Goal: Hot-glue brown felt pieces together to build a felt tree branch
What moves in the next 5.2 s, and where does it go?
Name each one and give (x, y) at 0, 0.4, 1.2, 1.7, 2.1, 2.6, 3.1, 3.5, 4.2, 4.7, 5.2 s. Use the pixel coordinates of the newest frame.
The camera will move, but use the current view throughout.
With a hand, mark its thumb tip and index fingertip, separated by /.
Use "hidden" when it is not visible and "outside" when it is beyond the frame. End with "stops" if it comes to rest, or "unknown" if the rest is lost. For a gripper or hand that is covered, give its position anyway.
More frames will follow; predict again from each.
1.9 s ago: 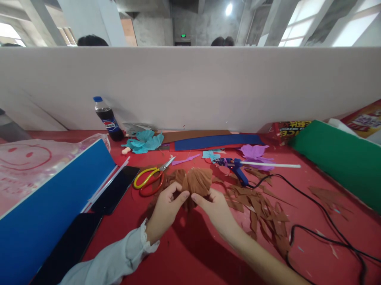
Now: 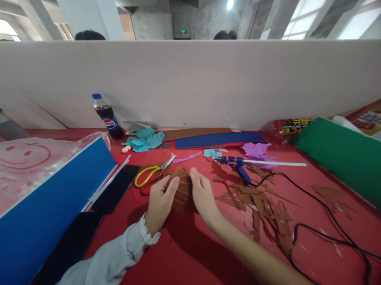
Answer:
stack of brown felt leaves: (184, 194) (182, 189) (181, 190) (180, 190) (180, 191) (180, 192) (179, 191) (179, 186) (186, 186) (184, 177) (185, 181)
left hand: (178, 179)/(179, 187) (177, 181)/(173, 194) (175, 180)/(172, 195) (174, 181)/(173, 195) (175, 180)/(173, 194) (176, 180)/(174, 195) (175, 180)/(174, 194) (170, 171)/(171, 182) (175, 171)/(175, 183) (183, 178)/(179, 182) (184, 179)/(181, 192)
right hand: (192, 169)/(190, 184) (190, 166)/(187, 182) (189, 165)/(189, 182) (188, 165)/(187, 182) (189, 166)/(185, 182) (188, 167)/(183, 181) (188, 166)/(183, 181) (189, 170)/(187, 180) (196, 180)/(197, 186) (196, 189)/(195, 194) (192, 195)/(193, 202)

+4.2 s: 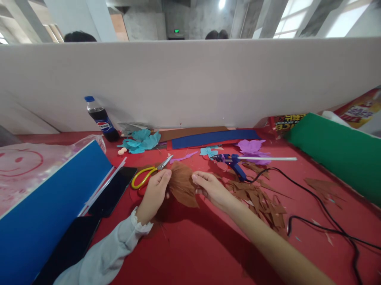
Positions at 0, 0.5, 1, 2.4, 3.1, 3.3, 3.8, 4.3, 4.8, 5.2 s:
stack of brown felt leaves: (182, 185) (180, 177) (181, 180) (192, 184) (200, 188) (200, 189) (198, 187) (198, 187) (201, 191) (210, 190)
crumpled brown felt cluster: hidden hidden hidden (176, 176) (178, 179) (178, 179) (180, 179) (181, 179) (182, 180) (188, 178)
left hand: (171, 171)/(171, 183) (179, 178)/(175, 182) (180, 178)/(177, 191) (175, 181)/(174, 193) (176, 181)/(178, 174) (175, 183)/(177, 171) (177, 184)/(182, 168) (177, 184)/(183, 168) (178, 177)/(180, 170) (192, 187)/(191, 189)
right hand: (192, 179)/(193, 185) (192, 188)/(191, 193) (188, 194)/(189, 201) (199, 184)/(196, 187) (203, 185)/(206, 189) (203, 187)/(202, 183) (204, 188)/(202, 180) (200, 192)/(200, 178) (203, 179)/(203, 172) (215, 180)/(213, 170)

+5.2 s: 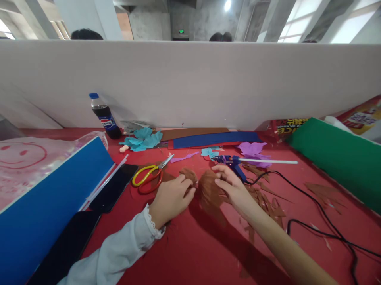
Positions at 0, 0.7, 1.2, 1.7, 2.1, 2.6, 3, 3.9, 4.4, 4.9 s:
stack of brown felt leaves: (210, 190) (193, 186) (194, 194) (195, 194) (196, 197) (197, 198) (197, 198) (195, 190) (211, 197) (210, 196)
crumpled brown felt cluster: (188, 177) hidden hidden hidden hidden hidden hidden hidden (190, 185) (191, 185)
left hand: (192, 187)/(191, 189) (190, 172)/(185, 183) (191, 173)/(197, 176) (192, 176)/(196, 182) (193, 177)/(192, 186) (194, 179)/(190, 189) (194, 179)/(190, 188) (188, 171)/(187, 179) (185, 180)/(180, 183) (189, 185)/(185, 195)
right hand: (215, 181)/(213, 171) (201, 185)/(199, 185) (199, 188)/(191, 189) (203, 185)/(193, 188) (204, 183)/(198, 190) (206, 179)/(200, 187) (206, 179)/(201, 188) (205, 184)/(204, 189) (216, 192)/(221, 197) (218, 188)/(220, 195)

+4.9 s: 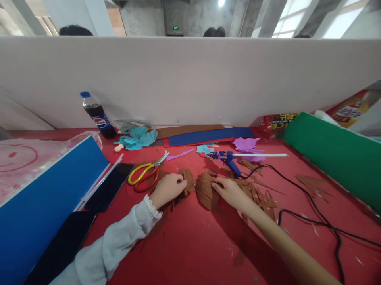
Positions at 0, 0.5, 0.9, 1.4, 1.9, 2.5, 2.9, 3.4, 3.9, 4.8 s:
stack of brown felt leaves: (206, 191) (205, 188) (204, 188) (204, 189) (204, 189) (203, 188) (203, 189) (200, 188) (195, 198) (190, 199)
crumpled brown felt cluster: (187, 181) (185, 182) (185, 183) (185, 183) (185, 183) (173, 170) (169, 172) stops
blue hot glue gun: (227, 159) (227, 159) (227, 159) (227, 159) (227, 159) (227, 159) (227, 159) (227, 159) (229, 159) (239, 154)
left hand: (185, 181)/(181, 192) (181, 184)/(178, 192) (181, 185)/(178, 193) (182, 184)/(178, 192) (182, 184)/(179, 193) (172, 171)/(168, 178) (191, 189)/(186, 194) (192, 192)/(189, 195) (186, 195)/(184, 192) (182, 192)/(182, 190)
right hand: (214, 184)/(215, 190) (212, 182)/(216, 188) (211, 182)/(215, 188) (212, 183)/(212, 188) (210, 180)/(213, 183) (208, 188)/(215, 187) (206, 205)/(214, 194) (206, 212)/(205, 206) (227, 171)/(231, 166) (231, 160)/(235, 166)

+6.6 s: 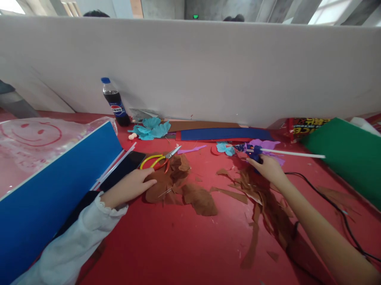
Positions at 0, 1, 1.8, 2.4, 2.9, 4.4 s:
stack of brown felt leaves: (200, 200) (200, 203) (223, 191) (218, 186) (217, 189) (216, 189)
crumpled brown felt cluster: (179, 166) (179, 166) (179, 166) (179, 166) (189, 156) (180, 141)
left hand: (156, 181)/(157, 180) (201, 205)/(197, 205) (185, 183)/(190, 171) (192, 174)/(196, 160) (192, 167)/(196, 165) (173, 148)/(174, 148)
right hand: (247, 159)/(254, 162) (203, 208)/(195, 205) (226, 185)/(223, 191) (224, 179)/(228, 189) (225, 179)/(223, 190) (224, 180)/(224, 192)

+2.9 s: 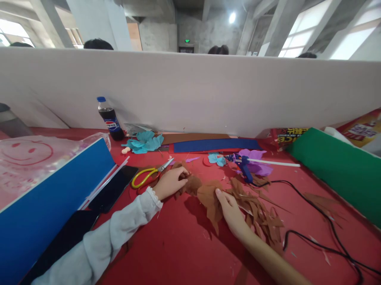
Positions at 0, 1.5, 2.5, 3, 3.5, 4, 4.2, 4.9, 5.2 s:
stack of brown felt leaves: (210, 201) (209, 201) (209, 201) (208, 201) (196, 198) (194, 197) (198, 196) (191, 202) (192, 206)
crumpled brown felt cluster: (179, 169) (172, 155) (155, 151) stops
curled brown felt leaf: (193, 184) (193, 184) (189, 188) (160, 169) stops
left hand: (184, 180)/(188, 177) (166, 161)/(167, 161) (184, 193)/(193, 181) (152, 168)/(155, 163) (188, 199)/(183, 204) (184, 196)/(179, 200) (172, 189)/(170, 195) (187, 204)/(193, 200) (179, 195)/(178, 190)
right hand: (216, 191)/(215, 202) (214, 192)/(216, 204) (214, 193)/(214, 204) (212, 194)/(219, 206) (198, 191)/(198, 201) (206, 188)/(204, 198) (208, 189)/(209, 201) (192, 204)/(187, 204) (196, 198)/(188, 201)

